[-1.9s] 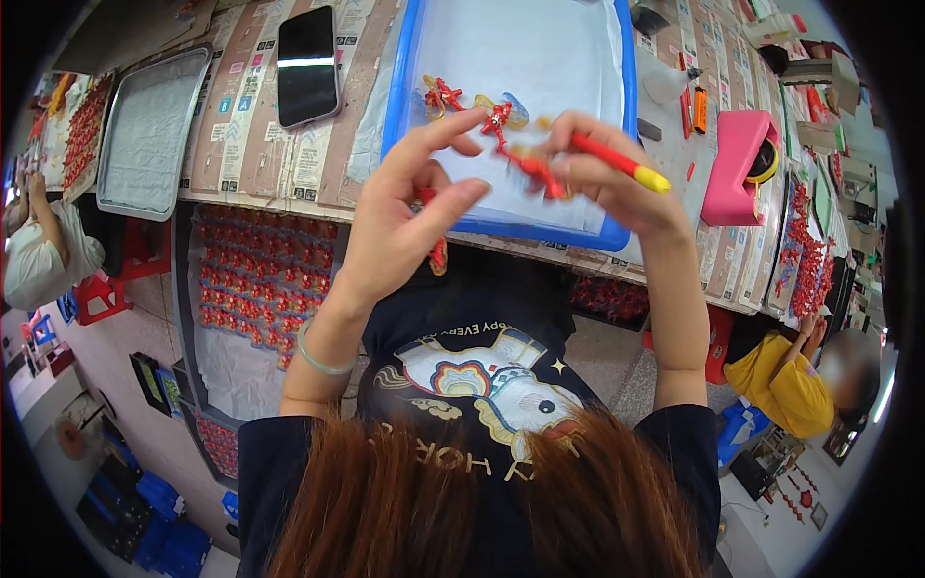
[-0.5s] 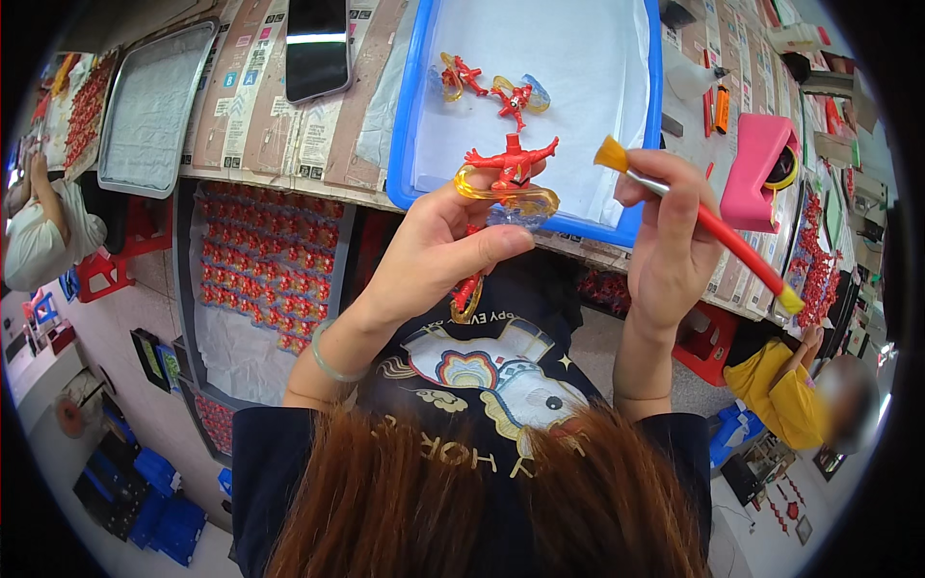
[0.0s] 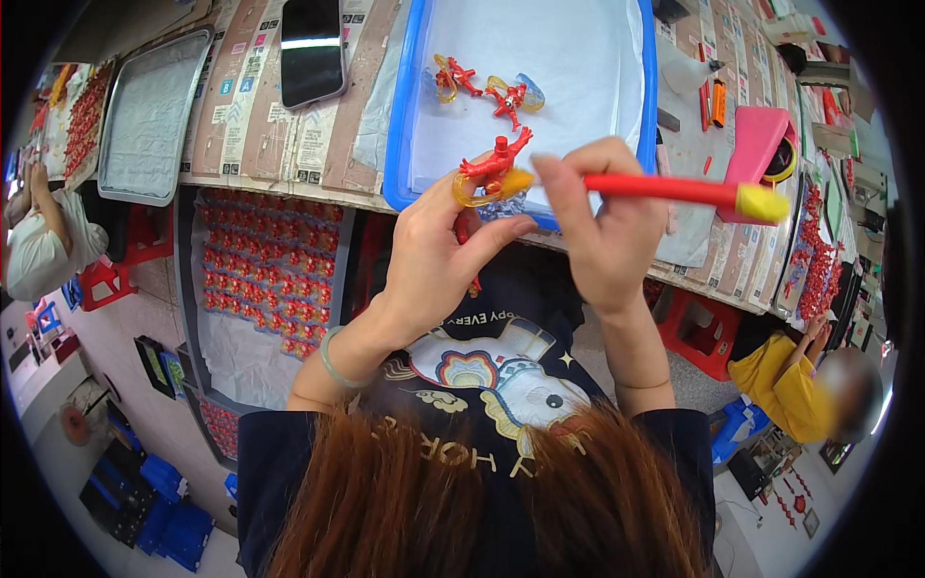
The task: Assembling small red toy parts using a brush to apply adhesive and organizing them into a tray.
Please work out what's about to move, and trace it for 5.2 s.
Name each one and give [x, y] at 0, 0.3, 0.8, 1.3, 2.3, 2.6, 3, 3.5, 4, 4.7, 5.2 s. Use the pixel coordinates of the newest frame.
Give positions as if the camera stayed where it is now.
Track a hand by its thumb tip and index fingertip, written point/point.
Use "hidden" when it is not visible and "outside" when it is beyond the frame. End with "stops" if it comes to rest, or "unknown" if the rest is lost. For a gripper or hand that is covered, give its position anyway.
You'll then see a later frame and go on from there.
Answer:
red-handled brush: [636, 186] [618, 215] [685, 162] [694, 193] [642, 203] [588, 201] [609, 193] [592, 191] [695, 136] [664, 128] [659, 135]
red toy figurine: [468, 260] [467, 258] [455, 261] [446, 300] [450, 285] [445, 233] [430, 291] [415, 292] [202, 344] [277, 365] [267, 352]
red toy figurine: [494, 172] [493, 173] [482, 181] [498, 179] [492, 181] [497, 181] [506, 185] [487, 188] [160, 286] [275, 336] hidden
left hand: [519, 230]/[499, 167] [515, 225]/[493, 160] [510, 222]/[486, 155] [499, 235]/[523, 185] [510, 243]/[503, 180] [479, 216]/[475, 144] [475, 213]/[469, 171] [460, 230]/[443, 184] [176, 313]/[178, 304] [272, 341]/[276, 339] [259, 339]/[264, 336]
right hand: [529, 173]/[549, 180] [517, 174]/[537, 185] [611, 131]/[618, 156] [647, 158]/[641, 160] [591, 148]/[574, 127] [523, 168]/[525, 157] [541, 161]/[536, 151] [518, 165]/[512, 147] [658, 101]/[641, 81] [617, 94]/[597, 81] [609, 101]/[588, 86]

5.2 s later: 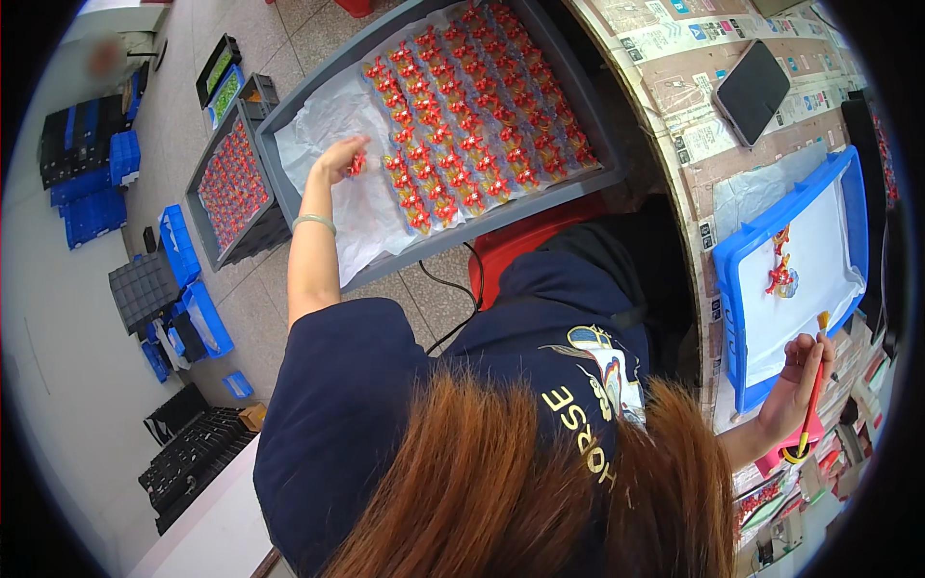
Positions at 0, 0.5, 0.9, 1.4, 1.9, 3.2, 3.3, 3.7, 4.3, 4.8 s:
red-handled brush: [815, 387] [813, 390] [811, 384] [810, 390] [810, 392] [793, 347] [774, 375] [771, 405] [765, 422] [799, 403]
red toy figurine: [358, 163] [367, 139] [378, 141] [379, 141] [386, 141] hidden hidden hidden hidden hidden
red toy figurine: [781, 241] [781, 241] [781, 241] [781, 241] [781, 241] [791, 290] [776, 318] [762, 344] [773, 336] [766, 317]
left hand: [367, 146]/[371, 149] [373, 142]/[360, 132] [380, 150]/[376, 136] [380, 147]/[377, 136] [392, 142]/[385, 143] [759, 269]/[768, 258] [777, 306]/[780, 294] [765, 332]/[774, 318] [754, 370]/[781, 318] [752, 362]/[784, 308]
right hand: [818, 350]/[819, 332] [815, 351]/[816, 332] [815, 347]/[816, 328] [814, 354]/[816, 336] [814, 352]/[816, 336] [781, 318]/[812, 298] [758, 347]/[798, 336] [773, 368]/[782, 359] [769, 382]/[785, 383] [792, 362]/[791, 364]

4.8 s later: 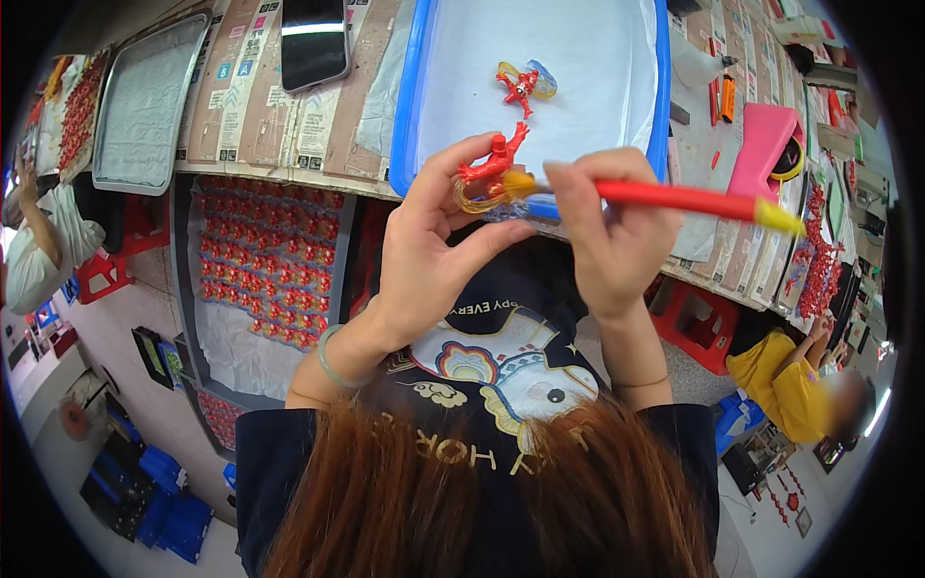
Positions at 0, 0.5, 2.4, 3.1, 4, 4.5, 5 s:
red-handled brush: [643, 195] [635, 182] [579, 204] [620, 239] [626, 243] [654, 193] [656, 128]
red toy figurine: [491, 172] [495, 177] [445, 207] [438, 231] [452, 252] [452, 243] [459, 261]
red toy figurine: [523, 85] [523, 85] [513, 149] [513, 198] [498, 172] [505, 184] [511, 187]
left hand: [525, 231]/[496, 140] [517, 218]/[491, 141] [480, 166]/[474, 143] [468, 191]/[477, 169] [492, 228]/[483, 122] [507, 239]/[492, 144] [498, 233]/[495, 147]
right hand: [552, 181]/[565, 178] [520, 169]/[541, 176] [523, 178]/[549, 148] [570, 194]/[559, 186] [577, 223]/[611, 161] [543, 174]/[568, 186] [565, 111]/[583, 131]

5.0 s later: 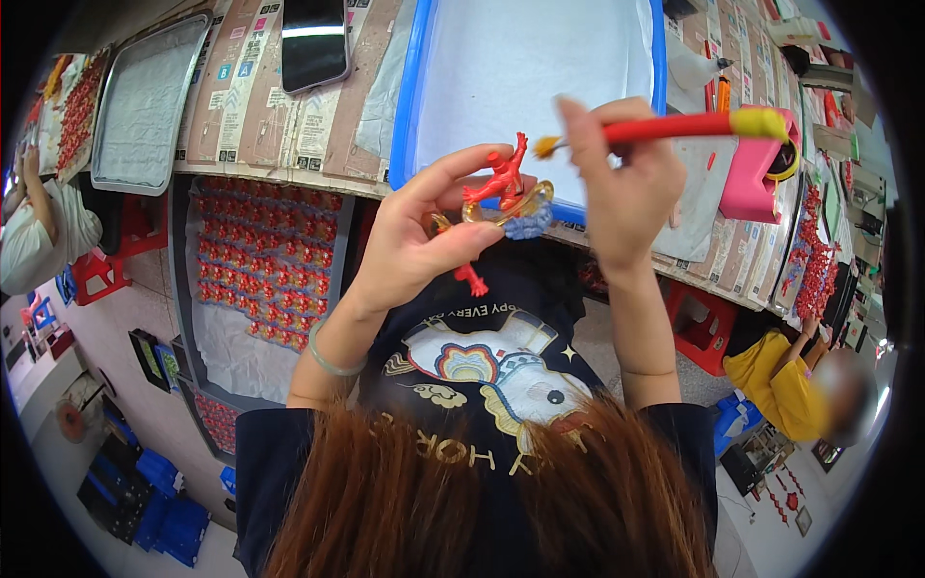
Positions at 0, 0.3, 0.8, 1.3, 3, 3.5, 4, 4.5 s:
red-handled brush: [650, 129] [661, 219] [619, 195] [628, 186] [661, 230] [671, 237] [617, 263] [637, 131]
red toy figurine: [458, 260] [446, 262] [425, 260] [429, 257] [454, 268] [456, 268] [439, 300] [239, 348]
red toy figurine: [509, 188] [500, 184] [491, 201] [498, 204] [529, 188] [534, 192] [523, 264] [219, 326]
left hand: [497, 232]/[494, 148] [470, 207]/[498, 147] [443, 193]/[516, 159] [445, 189]/[517, 171] [502, 248]/[492, 145] [501, 243]/[500, 178] [471, 229]/[518, 280] [220, 331]/[222, 327]
right hand: [562, 113]/[580, 132] [560, 193]/[584, 198] [566, 163]/[558, 132] [564, 165]/[561, 134] [587, 207]/[624, 194] [596, 220]/[640, 210] [562, 269]/[573, 253] [602, 109]/[578, 76]

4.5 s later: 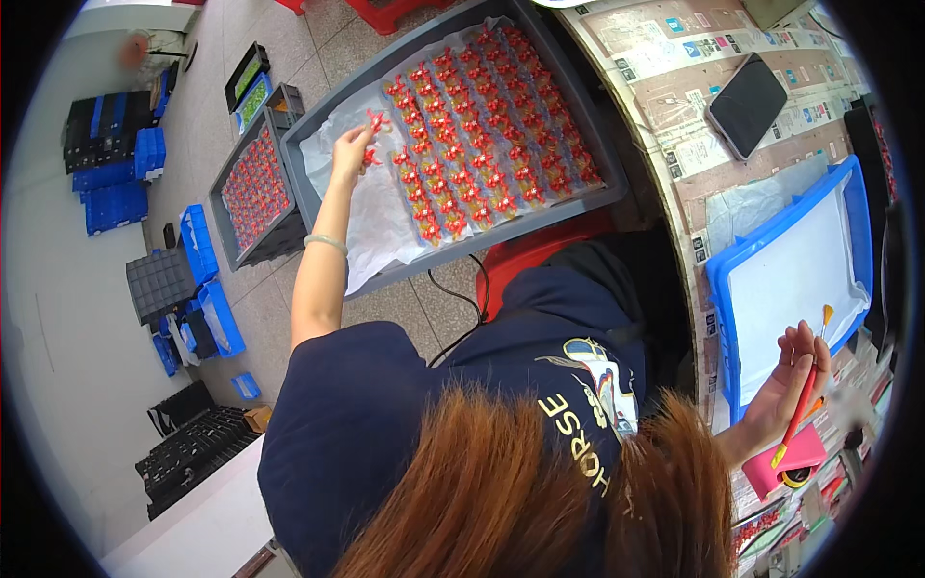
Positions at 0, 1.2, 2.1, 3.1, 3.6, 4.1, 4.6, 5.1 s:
red-handled brush: [807, 387] [802, 373] [729, 409] hidden hidden hidden [872, 385] [800, 242]
red toy figurine: [369, 158] [378, 133] hidden hidden hidden hidden hidden hidden
left hand: [374, 129]/[375, 128] [383, 130]/[377, 122] [683, 221]/[691, 210] outside outside outside outside [413, 25]/[430, 8]
right hand: [808, 361]/[816, 336] [802, 344]/[806, 322] [735, 394]/[754, 395] unknown

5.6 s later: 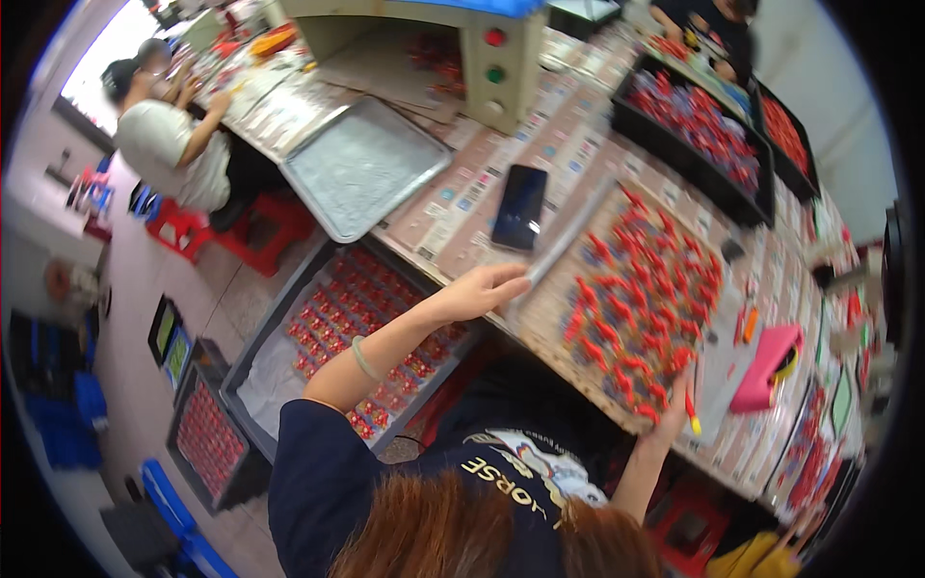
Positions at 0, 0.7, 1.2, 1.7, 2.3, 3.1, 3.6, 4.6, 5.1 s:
red-handled brush: [689, 396] [697, 376] [697, 359] [678, 376] [681, 403] [703, 390] [638, 365] [687, 378] [697, 385]
metal tray of red figurines: [633, 303] [647, 294] [626, 285] stops
empty metal tray: [366, 166] [317, 133] [335, 120] stops
red toy figurine: hidden hidden [647, 357] [657, 352] [629, 376] [619, 366] [595, 351] [578, 357] [592, 363]
red toy figurine: hidden hidden [631, 332] [631, 332] [631, 332] [631, 332] [631, 333] [638, 363] [652, 357]
left hand: [512, 283]/[511, 276] [338, 163]/[343, 157] [434, 166]/[447, 160] [613, 345]/[629, 338] [629, 358]/[634, 351] [627, 389]/[641, 344] [606, 361]/[616, 332] [616, 359]/[617, 344] [591, 308]/[619, 327]
right hand: [684, 372]/[678, 359] [689, 358]/[692, 350] [692, 342]/[702, 335] [666, 361]/[677, 352] [653, 387]/[674, 378] [692, 381]/[684, 376] [636, 348]/[647, 342] [653, 376]/[677, 364] [667, 373]/[692, 367]

